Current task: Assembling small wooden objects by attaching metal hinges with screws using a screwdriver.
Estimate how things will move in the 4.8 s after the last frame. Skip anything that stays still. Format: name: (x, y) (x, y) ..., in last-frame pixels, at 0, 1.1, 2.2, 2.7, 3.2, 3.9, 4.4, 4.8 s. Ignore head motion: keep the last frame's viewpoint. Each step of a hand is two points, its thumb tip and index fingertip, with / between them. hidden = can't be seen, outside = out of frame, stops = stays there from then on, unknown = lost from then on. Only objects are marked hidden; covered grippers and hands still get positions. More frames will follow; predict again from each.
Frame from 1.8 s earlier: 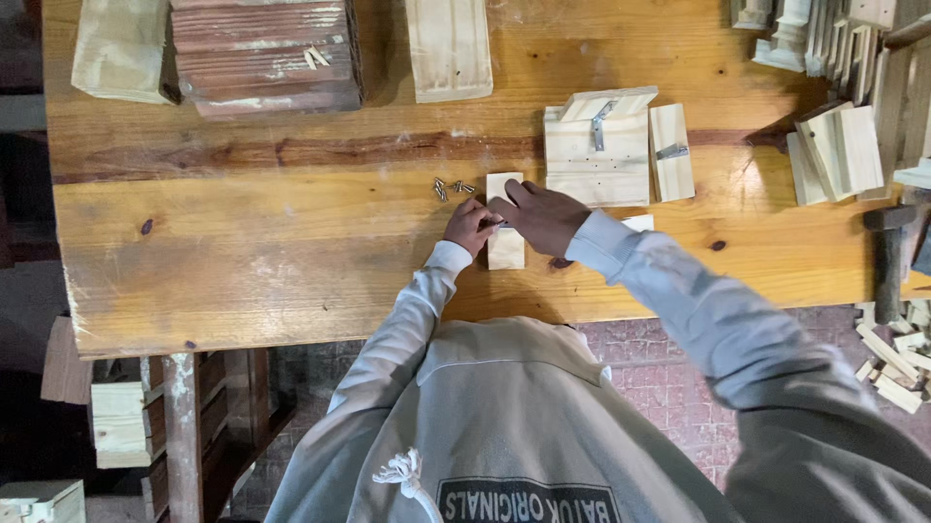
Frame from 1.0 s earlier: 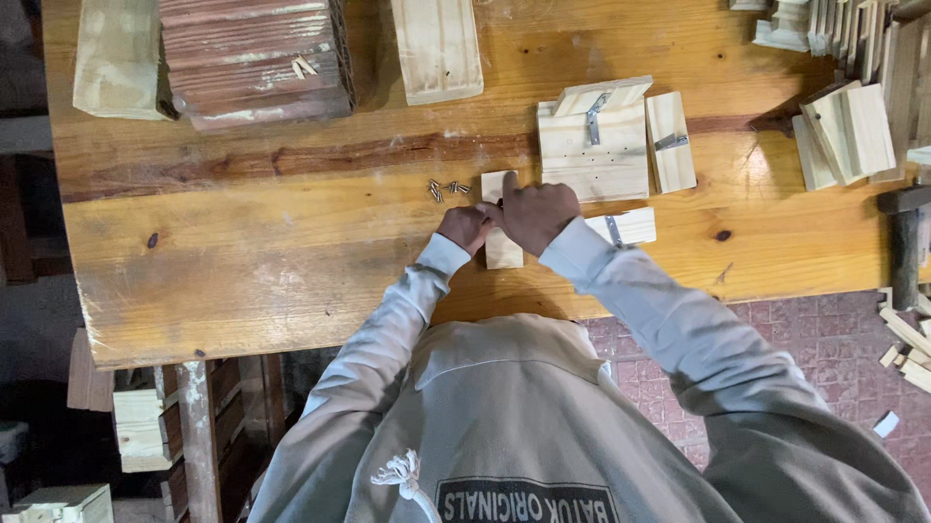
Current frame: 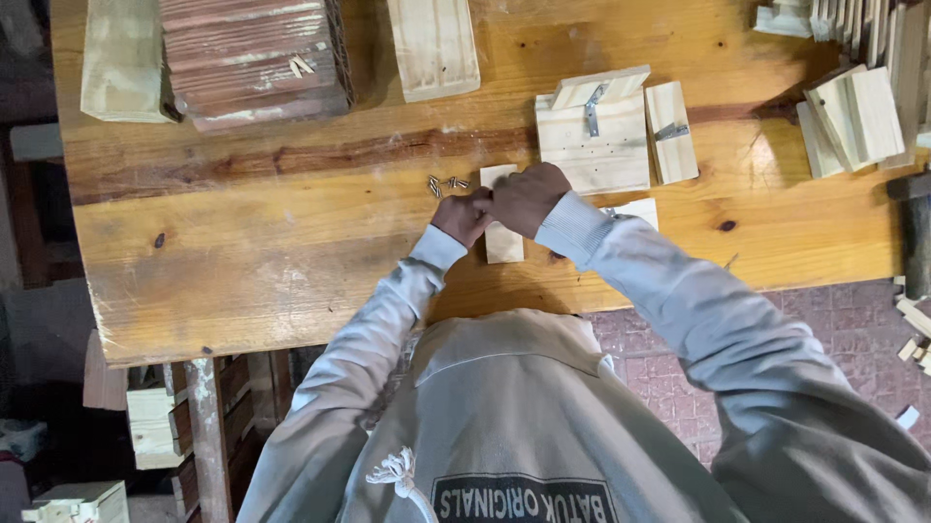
black and yellow screwdriver: (498, 199) hidden (596, 165) (579, 210) (582, 221) (583, 228) stops
left hand: (499, 211)/(487, 217) (495, 218)/(483, 216) (491, 225)/(491, 212) (502, 222)/(489, 210) (490, 215)/(495, 209) stops
right hand: (487, 210)/(500, 191) (495, 221)/(491, 203) (615, 188)/(617, 170) (561, 205)/(571, 208) (560, 224)/(567, 233) (564, 230)/(573, 240) (560, 233)/(568, 244) (559, 236)/(568, 246)

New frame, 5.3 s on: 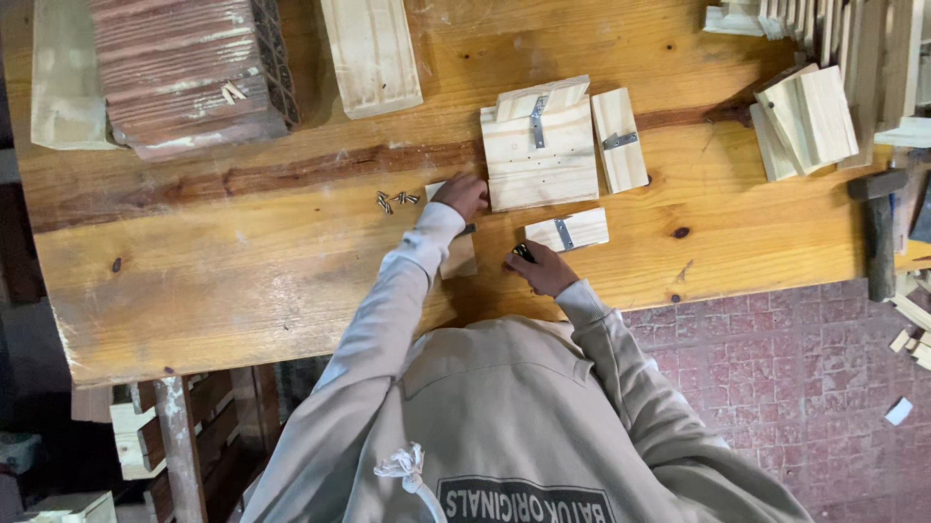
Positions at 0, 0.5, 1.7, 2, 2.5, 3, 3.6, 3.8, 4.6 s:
black and yellow screwdriver: (525, 256) (534, 277) (495, 248) stops
metal L-bracket: (464, 230) (464, 230) (485, 212) (516, 207) (531, 208) (535, 207) (473, 156) (449, 125) (424, 91)
metal L-bracket: (563, 234) (563, 234) (561, 224) (535, 232) (545, 205) (545, 207) (473, 156) (449, 125) (424, 91)
left hand: (487, 200)/(482, 191) (420, 185)/(413, 181) (491, 213)/(490, 207) (517, 208)/(517, 206) (525, 216)/(521, 205) (520, 221)/(520, 205) (465, 163)/(463, 166) (437, 131)/(428, 124) (417, 113)/(414, 119)
right hand: (507, 255)/(515, 266) (510, 256)/(513, 250) (557, 229)/(559, 207) (556, 223)/(549, 214) (547, 209)/(547, 206) (551, 213)/(548, 199) (536, 188)/(536, 173) (548, 205)/(546, 205) (558, 226)/(554, 228)

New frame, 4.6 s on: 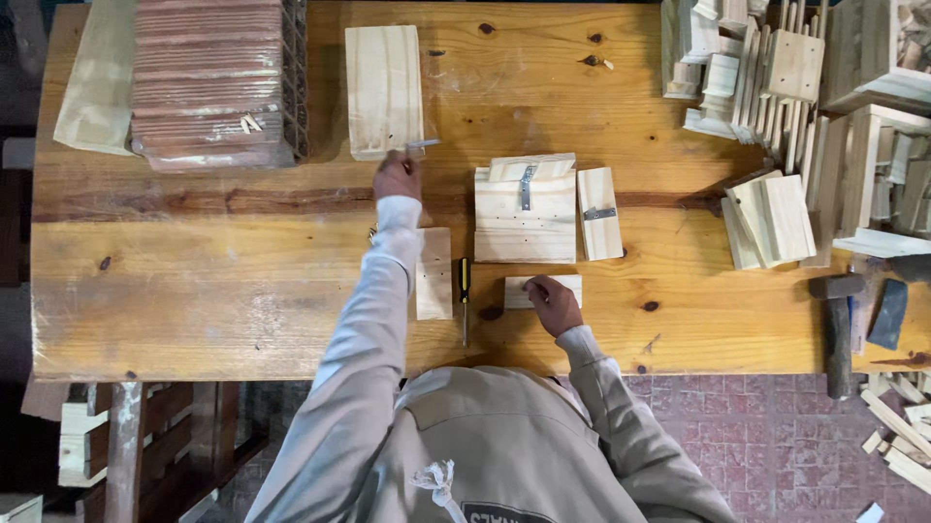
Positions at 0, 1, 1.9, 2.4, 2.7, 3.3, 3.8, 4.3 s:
small pine block: (433, 273) (433, 273) (433, 273) (434, 268) (437, 270) (432, 277) (425, 259) (490, 98)
small pine block: (543, 292) (543, 292) (543, 292) (540, 290) (530, 291) (438, 270) (435, 254) (497, 96)
metal L-bracket: (420, 145) (451, 158) stops
metal L-bracket: (420, 145) (451, 158) stops
left hand: (412, 164)/(408, 168) (442, 170)/(433, 166) (457, 271)/(450, 268) (452, 294)/(418, 262) (448, 288)/(417, 260) (420, 270)/(417, 262) (425, 263)/(418, 249) (472, 109)/(469, 85)
right hand: (528, 285)/(525, 286) (530, 281)/(526, 284) (585, 250)/(631, 228) (541, 305)/(555, 271) (531, 318)/(547, 281) (423, 273)/(458, 265) (449, 257)/(452, 251) (512, 105)/(514, 92)

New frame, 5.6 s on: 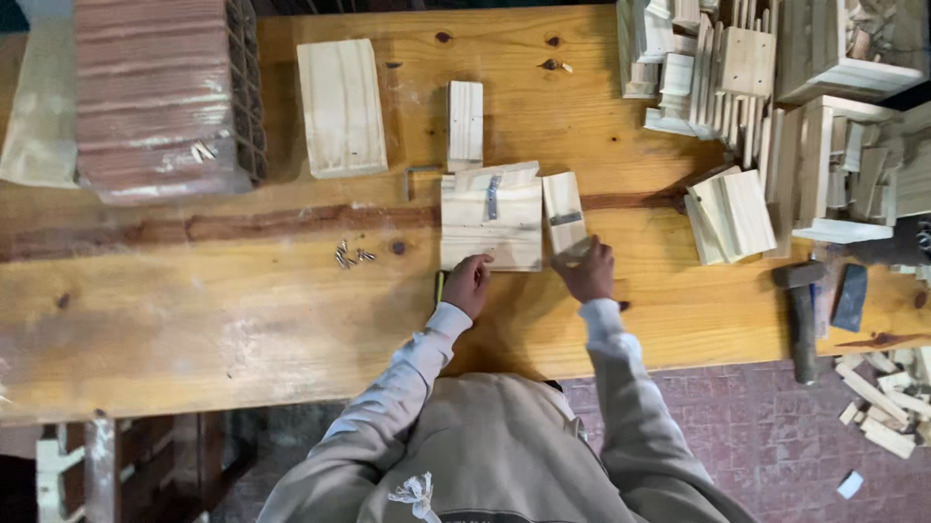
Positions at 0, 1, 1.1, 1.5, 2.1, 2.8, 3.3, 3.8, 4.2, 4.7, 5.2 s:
black and yellow screwdriver: (439, 295) (439, 295) (444, 299) (442, 300) (560, 306) (538, 323) (534, 325) (530, 327) stops
small pine block with metal bracket: (566, 218) (520, 306) stops
left hand: (484, 268)/(490, 257) (489, 283)/(498, 268) (462, 301)/(458, 284) (452, 303)/(439, 297) (515, 325)/(503, 288) (511, 318)/(510, 311) stops
right hand: (551, 261)/(593, 236) (524, 358)/(548, 323) (520, 351)/(541, 321) (523, 316)/(537, 313) (570, 293)/(583, 295) (538, 311)/(553, 311) (535, 336)/(526, 332) (525, 329)/(519, 314) (533, 338)/(519, 321) (537, 336)/(535, 325) (531, 334)/(525, 325)

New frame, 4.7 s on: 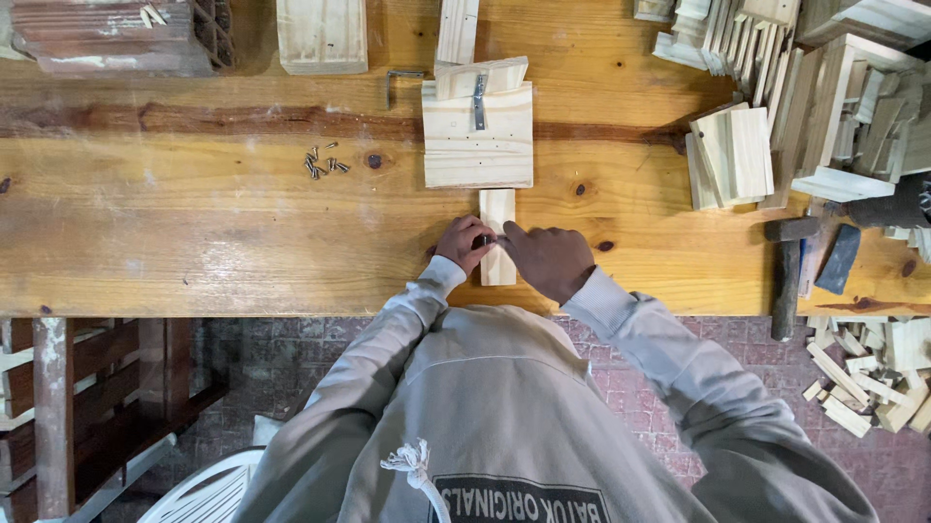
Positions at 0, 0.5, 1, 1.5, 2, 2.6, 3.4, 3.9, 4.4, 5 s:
black and yellow screwdriver: (502, 240) (499, 239) (496, 239) (504, 240) (504, 238) (503, 236) (545, 236) (522, 244) (545, 230) (532, 232)
left hand: (495, 245)/(494, 238) (493, 244)/(491, 237) (491, 245)/(487, 234) (493, 244)/(489, 236) (493, 242)/(489, 236) (491, 244)/(489, 235) (475, 205)/(481, 201) (360, 165)/(347, 154) (440, 218)/(439, 213) (505, 243)/(503, 232)
right hand: (513, 248)/(513, 239) (507, 248)/(502, 238) (503, 259)/(497, 243) (502, 248)/(507, 230) (520, 241)/(514, 230) (516, 249)/(510, 231) (555, 250)/(551, 238) (538, 261)/(530, 250) (552, 237)/(553, 227) (531, 224)/(543, 227)

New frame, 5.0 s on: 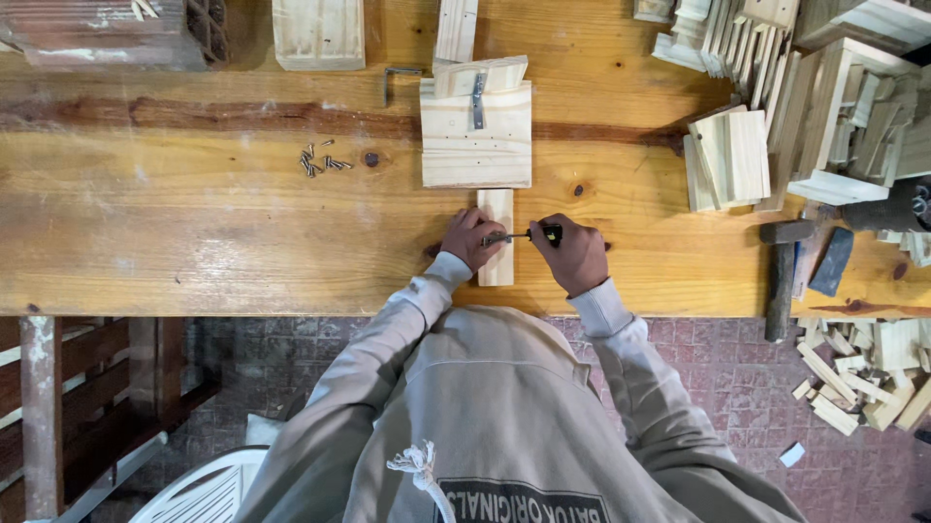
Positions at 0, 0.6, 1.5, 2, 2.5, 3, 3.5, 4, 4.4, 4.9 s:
black and yellow screwdriver: (531, 234) (519, 236) (501, 233) (502, 234) (511, 237) (517, 235) (510, 231) (504, 234) (521, 234) (508, 236)
right hand: (531, 226)/(542, 229) (524, 239)/(548, 237) (528, 250)/(512, 241) (518, 247)/(517, 240) (541, 254)/(522, 241) (508, 240)/(524, 236) (514, 234)/(528, 229) (507, 244)/(502, 216) (534, 231)/(546, 210) (531, 248)/(522, 242)

